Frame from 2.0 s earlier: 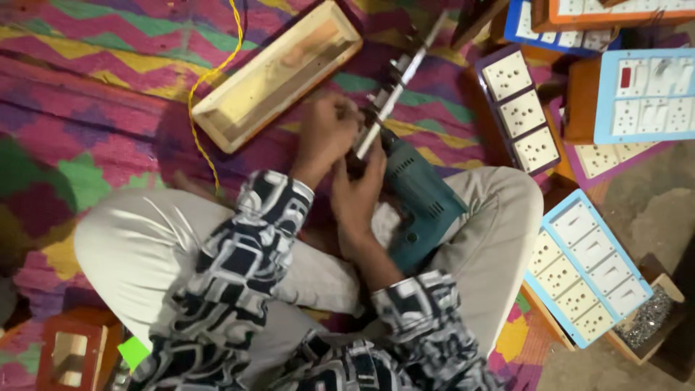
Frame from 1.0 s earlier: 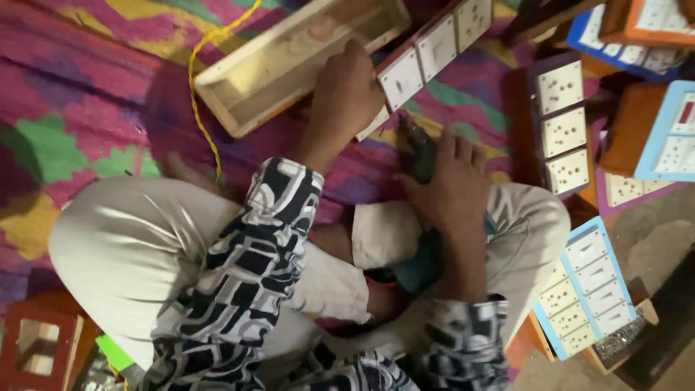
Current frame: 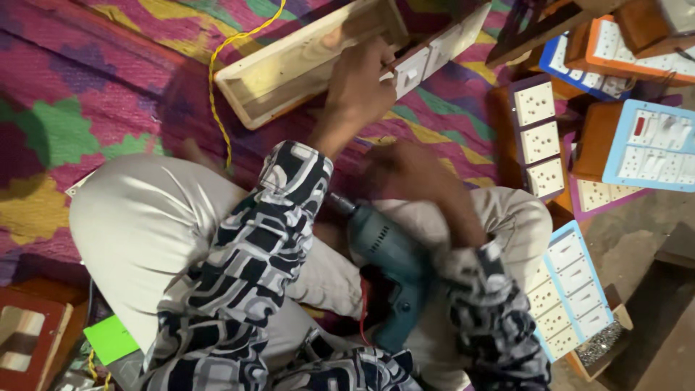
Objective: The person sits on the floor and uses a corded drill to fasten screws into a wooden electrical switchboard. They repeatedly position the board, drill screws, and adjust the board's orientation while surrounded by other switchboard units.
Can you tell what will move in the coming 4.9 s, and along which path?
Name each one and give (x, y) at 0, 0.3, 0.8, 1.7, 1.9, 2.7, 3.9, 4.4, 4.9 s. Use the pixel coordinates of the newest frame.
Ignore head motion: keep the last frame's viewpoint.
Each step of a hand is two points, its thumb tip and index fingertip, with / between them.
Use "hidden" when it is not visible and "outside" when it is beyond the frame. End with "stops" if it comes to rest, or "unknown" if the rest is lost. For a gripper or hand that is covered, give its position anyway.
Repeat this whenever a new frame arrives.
red-brown switch panel with white switches and sockets: (432, 56) (425, 47) (433, 61) (428, 62) (430, 65) (423, 77) hidden hidden hidden
left hand: (399, 69)/(396, 50) (391, 68)/(391, 46) (403, 68)/(407, 52) (401, 86)/(401, 64) (403, 93)/(399, 71) (394, 95)/(401, 88) unknown
right hand: (369, 173)/(365, 168) (375, 136)/(381, 126) (394, 134)/(398, 124) (400, 97)/(400, 93) (400, 97)/(402, 91) (397, 109)/(407, 116) unknown

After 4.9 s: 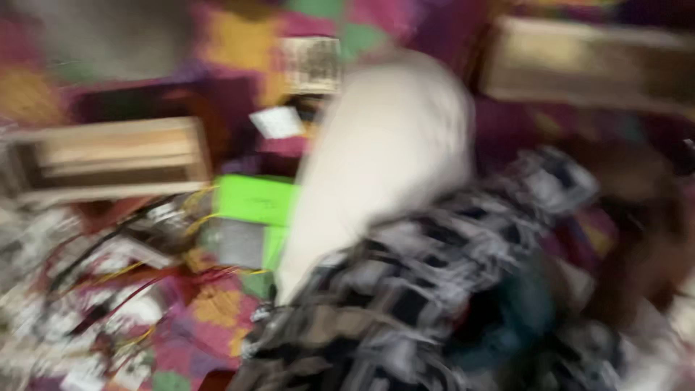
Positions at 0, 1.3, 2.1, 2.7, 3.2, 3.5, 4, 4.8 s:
red-brown switch panel with white switches and sockets: hidden outside outside (694, 173) outside outside outside outside
left hand: (676, 229)/(684, 210) (671, 173)/(653, 180) (694, 165)/(649, 171) (689, 170)/(652, 162) outside/(687, 224) outside/(693, 219) outside/(690, 222) outside/(693, 236)
right hand: (683, 222)/(685, 215) (653, 183)/(657, 179) (596, 202)/(624, 193) (636, 200)/(610, 201) (624, 242)/(632, 248) (644, 265)/(650, 252) (659, 260)/(665, 244) (652, 261)/(666, 242)

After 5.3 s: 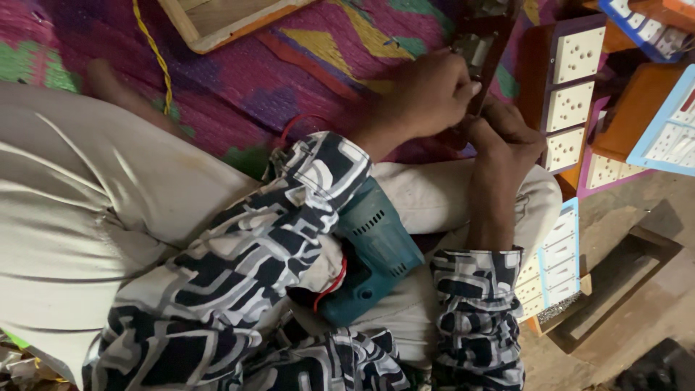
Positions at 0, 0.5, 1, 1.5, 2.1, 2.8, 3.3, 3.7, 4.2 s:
red-brown switch panel with white switches and sockets: (485, 33) (487, 37) (489, 32) (486, 31) (482, 45) (474, 43) (481, 37) (509, 36) (533, 32)
left hand: (497, 77)/(475, 76) (486, 87)/(487, 76) (470, 95)/(479, 82) (463, 98)/(471, 91) (428, 86)/(433, 74) (416, 98)/(417, 96) (415, 99)/(417, 87) (442, 92)/(445, 92) (447, 63)/(450, 46)
right hand: (471, 121)/(473, 94) (470, 122)/(472, 103) (471, 122)/(473, 99) (472, 123)/(473, 99) (483, 110)/(481, 102) (468, 133)/(465, 98) (484, 115)/(472, 92) (515, 111)/(475, 86) (560, 102)/(525, 82)

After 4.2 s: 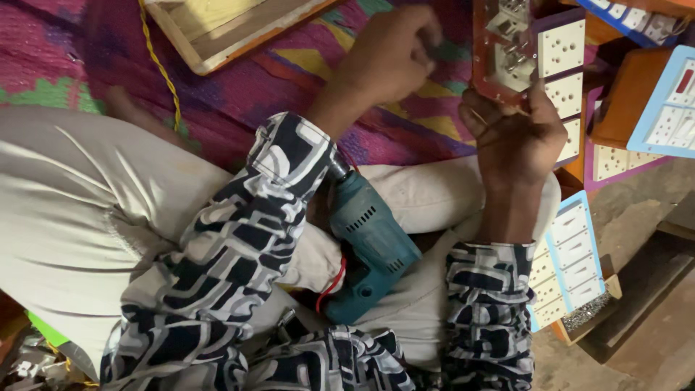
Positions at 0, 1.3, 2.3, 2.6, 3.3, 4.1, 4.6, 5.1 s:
red-brown switch panel with white switches and sockets: (506, 22) (409, 14) (410, 8) (409, 8) (408, 9) (415, 8) (463, 26) (498, 24)
left hand: (429, 60)/(429, 44) (381, 33)/(370, 32) (375, 38)/(365, 39) (374, 38)/(364, 39) (375, 39)/(365, 42) (383, 41)/(374, 42) (431, 49)/(429, 48) (449, 92)/(464, 82)
right hand: (541, 85)/(505, 70) (425, 120)/(442, 107) (390, 105)/(390, 104) (393, 110)/(392, 102) (396, 100)/(394, 104) (382, 122)/(393, 110) (426, 112)/(433, 104) (468, 107)/(461, 102)

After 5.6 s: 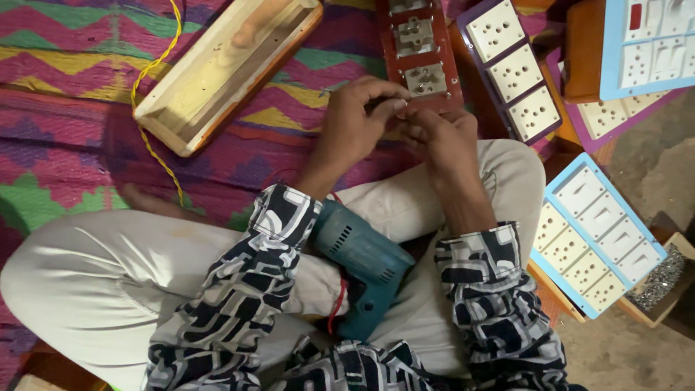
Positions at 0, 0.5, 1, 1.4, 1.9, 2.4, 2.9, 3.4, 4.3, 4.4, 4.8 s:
left hand: (399, 103)/(404, 92) (403, 106)/(402, 96) (402, 106)/(401, 95) (406, 105)/(403, 98) (406, 103)/(402, 98) (408, 101)/(398, 98) (411, 101)/(398, 95) stops

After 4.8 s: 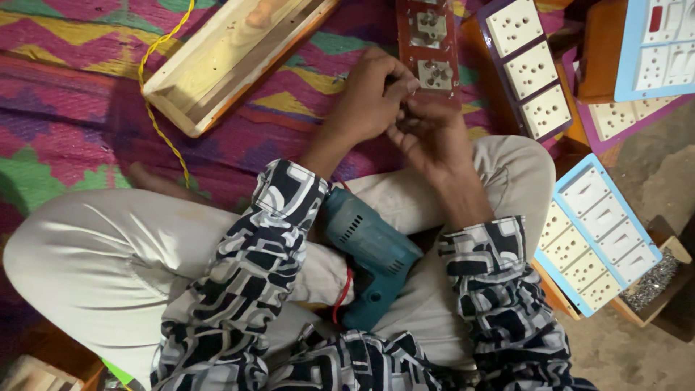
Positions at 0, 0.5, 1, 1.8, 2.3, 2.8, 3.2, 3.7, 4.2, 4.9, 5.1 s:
red-brown switch panel with white switches and sockets: (428, 25) (426, 24) (427, 27) (424, 28) (421, 18) (422, 20) (421, 18) (421, 17) (424, 19) (384, 23) (356, 28)
left hand: (413, 84)/(407, 84) (411, 81)/(405, 83) (414, 88)/(407, 86) (410, 94)/(406, 87) (414, 95)/(409, 81) (410, 82)/(407, 68) (418, 90)/(415, 66) (412, 85)/(409, 61) (401, 78)/(391, 47) (396, 68)/(380, 89) (359, 76)/(355, 76)
right hand: (416, 103)/(411, 93) (412, 103)/(405, 93) (411, 104)/(403, 94) (408, 107)/(401, 98) (412, 107)/(405, 96) (411, 108)/(403, 100) (416, 107)/(408, 94) (409, 109)/(405, 92) (410, 105)/(404, 99) (378, 122)/(388, 93) (350, 161)/(351, 126)

